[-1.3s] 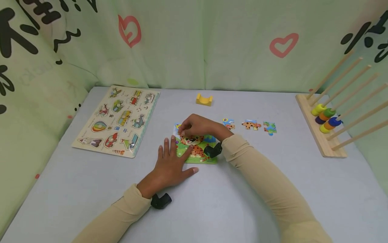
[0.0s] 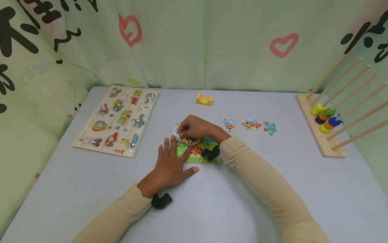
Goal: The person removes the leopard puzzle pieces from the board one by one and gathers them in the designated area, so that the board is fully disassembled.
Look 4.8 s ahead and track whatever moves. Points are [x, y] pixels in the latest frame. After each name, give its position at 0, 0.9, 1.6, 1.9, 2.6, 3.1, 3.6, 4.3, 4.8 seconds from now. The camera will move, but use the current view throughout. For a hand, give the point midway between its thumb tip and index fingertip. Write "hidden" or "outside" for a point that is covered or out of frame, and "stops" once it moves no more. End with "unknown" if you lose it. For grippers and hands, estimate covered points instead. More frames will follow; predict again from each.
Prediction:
puzzle piece with leopard cheek and purple flower: [183, 140] [183, 140] [182, 140] [183, 138] [195, 137] [205, 137] [213, 135] [231, 142] [233, 142]
right hand: [185, 135] [185, 134] [184, 133] [185, 130] [196, 128] [205, 129] [214, 126] [231, 134] [233, 136]

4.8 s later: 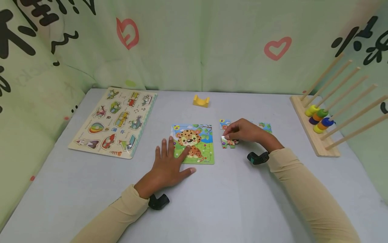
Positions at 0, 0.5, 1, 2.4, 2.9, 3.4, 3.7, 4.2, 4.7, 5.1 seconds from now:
right hand: [230, 137] [233, 133] [232, 130] [204, 126] [198, 129] [195, 129] [194, 129] [193, 132] [194, 135] [196, 131]

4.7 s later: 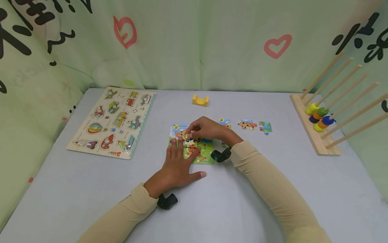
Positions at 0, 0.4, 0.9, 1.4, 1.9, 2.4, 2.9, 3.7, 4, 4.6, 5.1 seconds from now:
puzzle piece with leopard nose: [190, 142] [193, 140] [204, 138] [218, 136] [227, 139] [241, 141] [250, 144] [250, 145] [252, 142] stops
right hand: [193, 135] [196, 131] [207, 128] [220, 125] [228, 131] [241, 132] [249, 135] [250, 135] [250, 133] [243, 128] [224, 127]

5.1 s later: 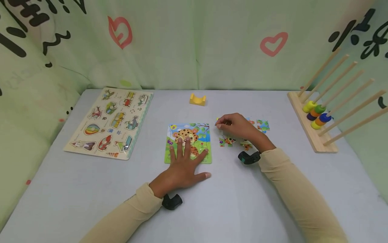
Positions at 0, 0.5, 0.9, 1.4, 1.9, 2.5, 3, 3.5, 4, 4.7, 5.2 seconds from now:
puzzle piece with blue water and grass: [202, 140] [202, 140] [202, 140] [202, 140] [202, 141] [202, 142] [202, 143] [205, 142] [221, 139] [241, 139] [255, 139]
right hand: [222, 126] [208, 128] [205, 129] [202, 132] [201, 133] [203, 135] [204, 136] [209, 133] [222, 131] [241, 131] [256, 131]

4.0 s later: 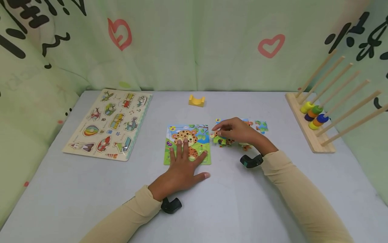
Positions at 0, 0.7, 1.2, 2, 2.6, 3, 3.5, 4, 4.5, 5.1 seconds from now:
puzzle piece with blue water and grass: [220, 140] [240, 140] [254, 140] [264, 144] stops
right hand: [221, 132] [239, 131] [254, 132] [262, 139] [262, 139] [265, 136] [261, 128] [254, 126] [243, 127] [218, 129]

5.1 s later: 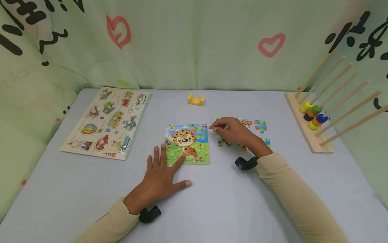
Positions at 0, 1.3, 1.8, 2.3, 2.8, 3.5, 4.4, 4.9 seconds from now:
green grass corner puzzle piece: [173, 154] [173, 154] [173, 153] [173, 152] [172, 153] [175, 150] [199, 150] [209, 154]
right hand: [217, 128] [180, 139] [177, 140] [178, 141] [177, 144] [182, 140] [203, 142] [214, 146]

